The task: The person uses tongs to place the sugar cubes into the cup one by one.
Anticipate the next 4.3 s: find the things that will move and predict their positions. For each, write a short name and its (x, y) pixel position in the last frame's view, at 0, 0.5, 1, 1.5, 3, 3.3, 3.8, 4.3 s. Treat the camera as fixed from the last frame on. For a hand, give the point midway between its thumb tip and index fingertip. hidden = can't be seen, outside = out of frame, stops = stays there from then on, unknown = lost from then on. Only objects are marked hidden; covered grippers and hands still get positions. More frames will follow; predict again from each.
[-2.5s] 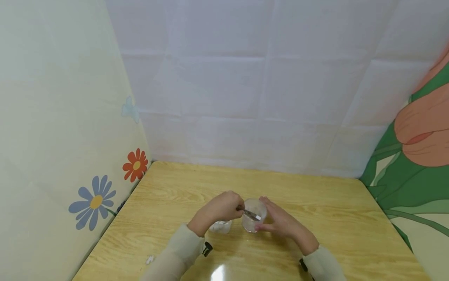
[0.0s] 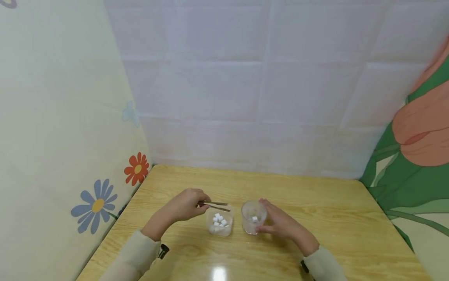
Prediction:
metal tongs: (214, 205) (209, 211) (209, 214) (212, 213) (214, 214) stops
left hand: (211, 209) (206, 215) (205, 218) (205, 218) (209, 217) (208, 216) stops

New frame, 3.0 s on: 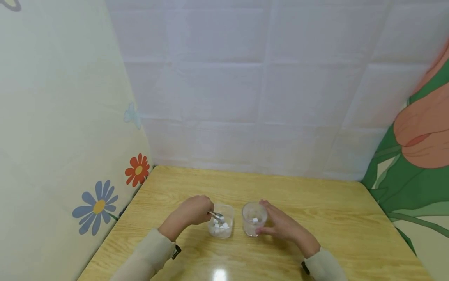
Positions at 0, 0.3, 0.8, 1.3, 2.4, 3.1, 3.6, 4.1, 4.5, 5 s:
metal tongs: (215, 215) (215, 216) (216, 215) (217, 215) (213, 211) (217, 202) (226, 199) (234, 203) (239, 208) (242, 213)
white sugar cube: (221, 219) (221, 219) (221, 219) (222, 219) (222, 214) (228, 205) (237, 202) (246, 207) (250, 211) (252, 217)
left hand: (210, 219) (209, 218) (209, 215) (209, 215) (207, 215) (210, 207) (223, 204) (232, 207) (236, 211) (238, 216)

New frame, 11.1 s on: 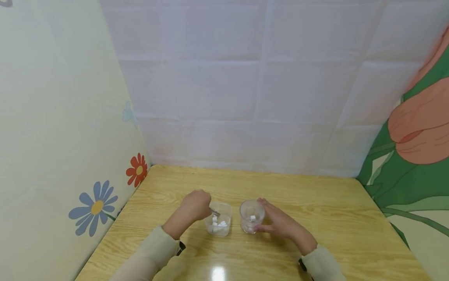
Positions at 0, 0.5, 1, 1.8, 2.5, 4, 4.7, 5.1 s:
metal tongs: (213, 212) (213, 212) (212, 213) (210, 209) (211, 204) (226, 200) (232, 202) (235, 204)
white sugar cube: (216, 215) (216, 216) (216, 217) (218, 211) (221, 206) (238, 201) (245, 205) (247, 208)
left hand: (206, 212) (207, 214) (205, 213) (200, 210) (206, 208) (221, 203) (228, 205) (231, 207)

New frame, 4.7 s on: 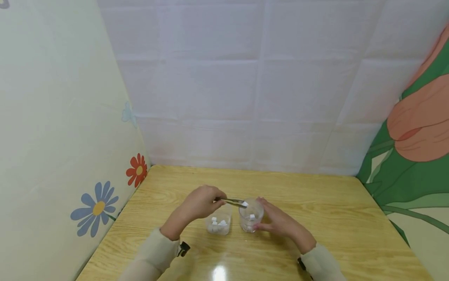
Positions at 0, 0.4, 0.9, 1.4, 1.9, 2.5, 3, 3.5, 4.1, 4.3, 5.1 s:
metal tongs: (232, 201) (235, 204) (239, 206) (243, 209) (245, 211) (247, 212) (249, 214) (248, 215) (247, 208) (244, 205) (223, 198)
white sugar cube: (245, 204) (248, 207) (251, 210) (253, 213) (254, 215) (257, 217) (257, 218) hidden hidden hidden hidden
left hand: (228, 205) (231, 206) (235, 209) (239, 211) (240, 213) (244, 214) (246, 216) (246, 217) (244, 212) (241, 208) (221, 202)

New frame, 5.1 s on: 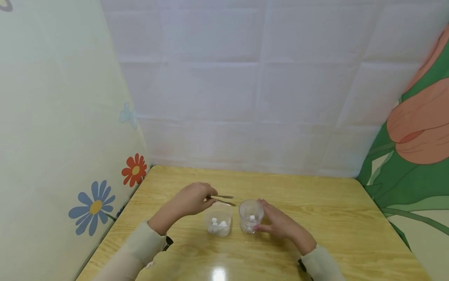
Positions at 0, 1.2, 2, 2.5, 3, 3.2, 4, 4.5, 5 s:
metal tongs: (220, 199) (206, 214) (209, 217) (210, 215) stops
left hand: (219, 203) (200, 217) (203, 219) (204, 216) stops

